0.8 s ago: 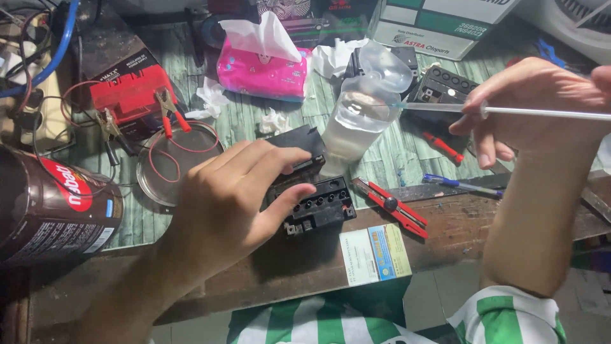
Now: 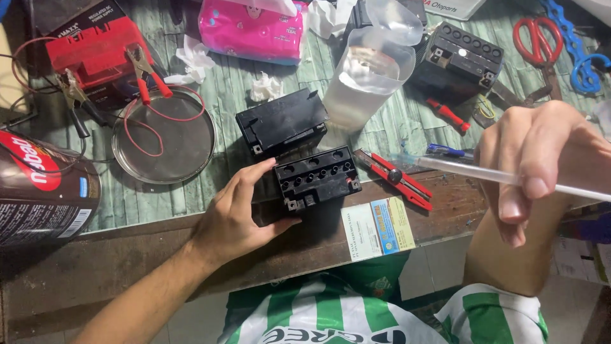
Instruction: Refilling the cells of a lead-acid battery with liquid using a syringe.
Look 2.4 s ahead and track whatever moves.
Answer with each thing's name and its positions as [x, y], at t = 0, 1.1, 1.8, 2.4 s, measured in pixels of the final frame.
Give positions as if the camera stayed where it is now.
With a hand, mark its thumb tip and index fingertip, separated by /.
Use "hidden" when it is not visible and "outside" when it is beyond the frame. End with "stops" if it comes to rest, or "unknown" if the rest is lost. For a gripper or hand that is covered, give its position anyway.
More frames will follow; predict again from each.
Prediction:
clear plastic syringe with white plunger: [516, 180] [369, 152] [324, 146] [314, 148]
left hand: [298, 220]/[269, 163] [297, 211]/[275, 163] stops
right hand: outside/[535, 196] [413, 116]/[368, 161] [370, 96]/[325, 162] [352, 108]/[318, 166]

